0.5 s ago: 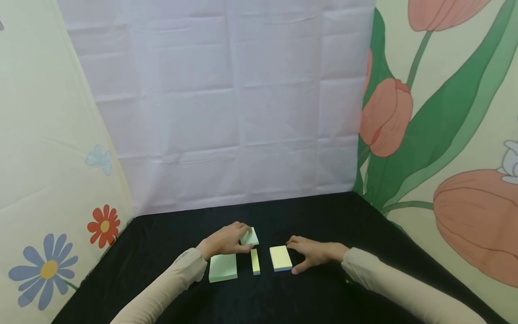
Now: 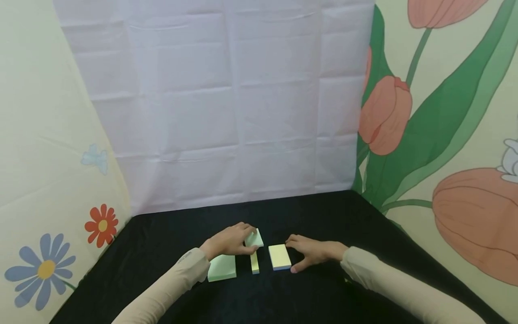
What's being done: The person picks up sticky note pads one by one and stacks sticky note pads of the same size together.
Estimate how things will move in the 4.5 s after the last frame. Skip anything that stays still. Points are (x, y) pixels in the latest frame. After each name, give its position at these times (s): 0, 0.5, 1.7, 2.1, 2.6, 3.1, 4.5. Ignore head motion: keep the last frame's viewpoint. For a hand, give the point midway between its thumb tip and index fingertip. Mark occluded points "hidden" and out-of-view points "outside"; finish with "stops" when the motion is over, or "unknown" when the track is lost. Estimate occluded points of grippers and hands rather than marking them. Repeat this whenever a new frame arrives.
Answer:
small light green sticky note pad: (254, 239) (262, 240) (277, 246) (279, 250) (280, 255) stops
left hand: (268, 240) (277, 241) (291, 248) (294, 253) (295, 257) (295, 258) (289, 250)

